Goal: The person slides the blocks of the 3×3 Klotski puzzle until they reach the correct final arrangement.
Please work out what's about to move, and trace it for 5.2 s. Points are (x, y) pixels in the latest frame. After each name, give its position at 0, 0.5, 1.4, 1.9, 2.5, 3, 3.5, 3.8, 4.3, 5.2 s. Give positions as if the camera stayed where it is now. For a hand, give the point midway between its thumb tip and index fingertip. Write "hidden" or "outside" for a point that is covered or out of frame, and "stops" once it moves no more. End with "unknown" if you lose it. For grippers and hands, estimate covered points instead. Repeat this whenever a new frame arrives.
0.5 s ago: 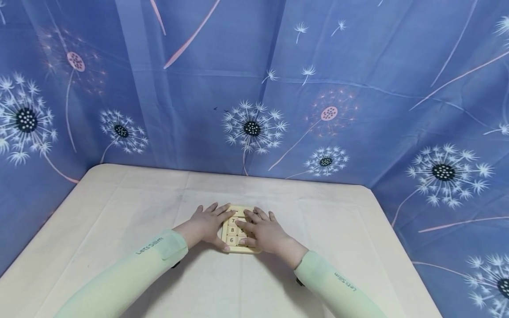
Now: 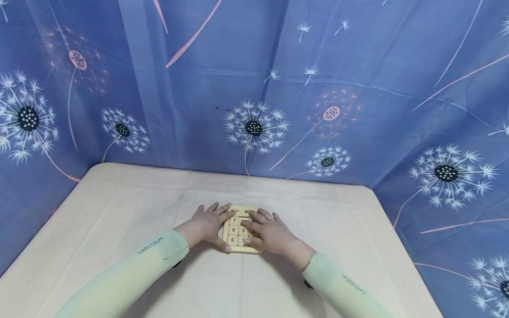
right hand: (245, 231) (255, 230) (260, 231) unknown

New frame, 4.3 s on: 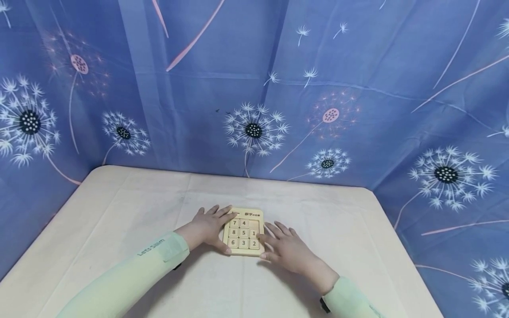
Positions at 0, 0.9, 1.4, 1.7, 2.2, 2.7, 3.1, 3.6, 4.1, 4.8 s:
right hand: (261, 245) (260, 245) (259, 239) (260, 238) (259, 236) (260, 237) (261, 238) (263, 251) (261, 259) (259, 259)

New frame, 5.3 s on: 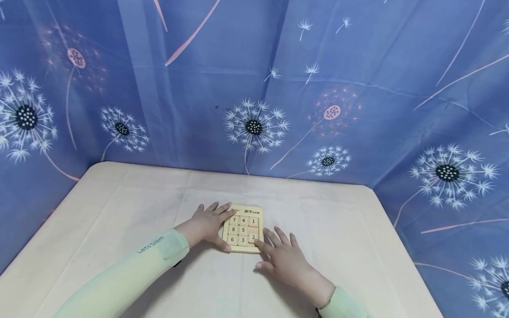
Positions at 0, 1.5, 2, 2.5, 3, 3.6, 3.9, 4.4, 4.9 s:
wooden number 3 tile: (243, 240) (243, 240) (243, 240) (246, 241) (249, 241) (253, 241) stops

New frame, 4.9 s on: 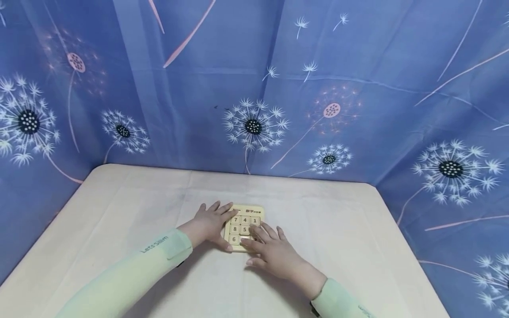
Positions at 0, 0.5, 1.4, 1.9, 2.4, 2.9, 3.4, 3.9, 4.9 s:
right hand: (246, 251) (243, 251) (243, 253) (241, 254) (246, 252) (250, 254) (252, 254) (254, 254) (243, 238)

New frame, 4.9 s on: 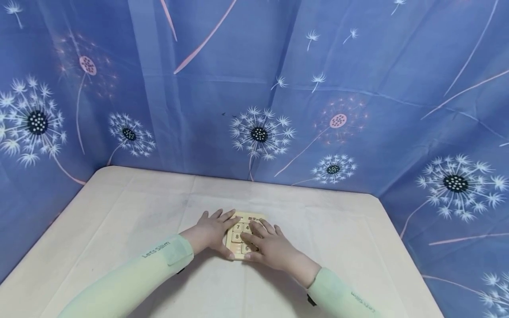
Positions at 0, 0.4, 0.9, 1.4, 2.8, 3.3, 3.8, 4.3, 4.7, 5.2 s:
wooden number 7 tile: (238, 227) (238, 227) (238, 227) (238, 227) (238, 227) (238, 227) (239, 228) (238, 232) (238, 235) (237, 237)
wooden number 8 tile: (237, 237) (237, 238) (237, 241) (237, 243) stops

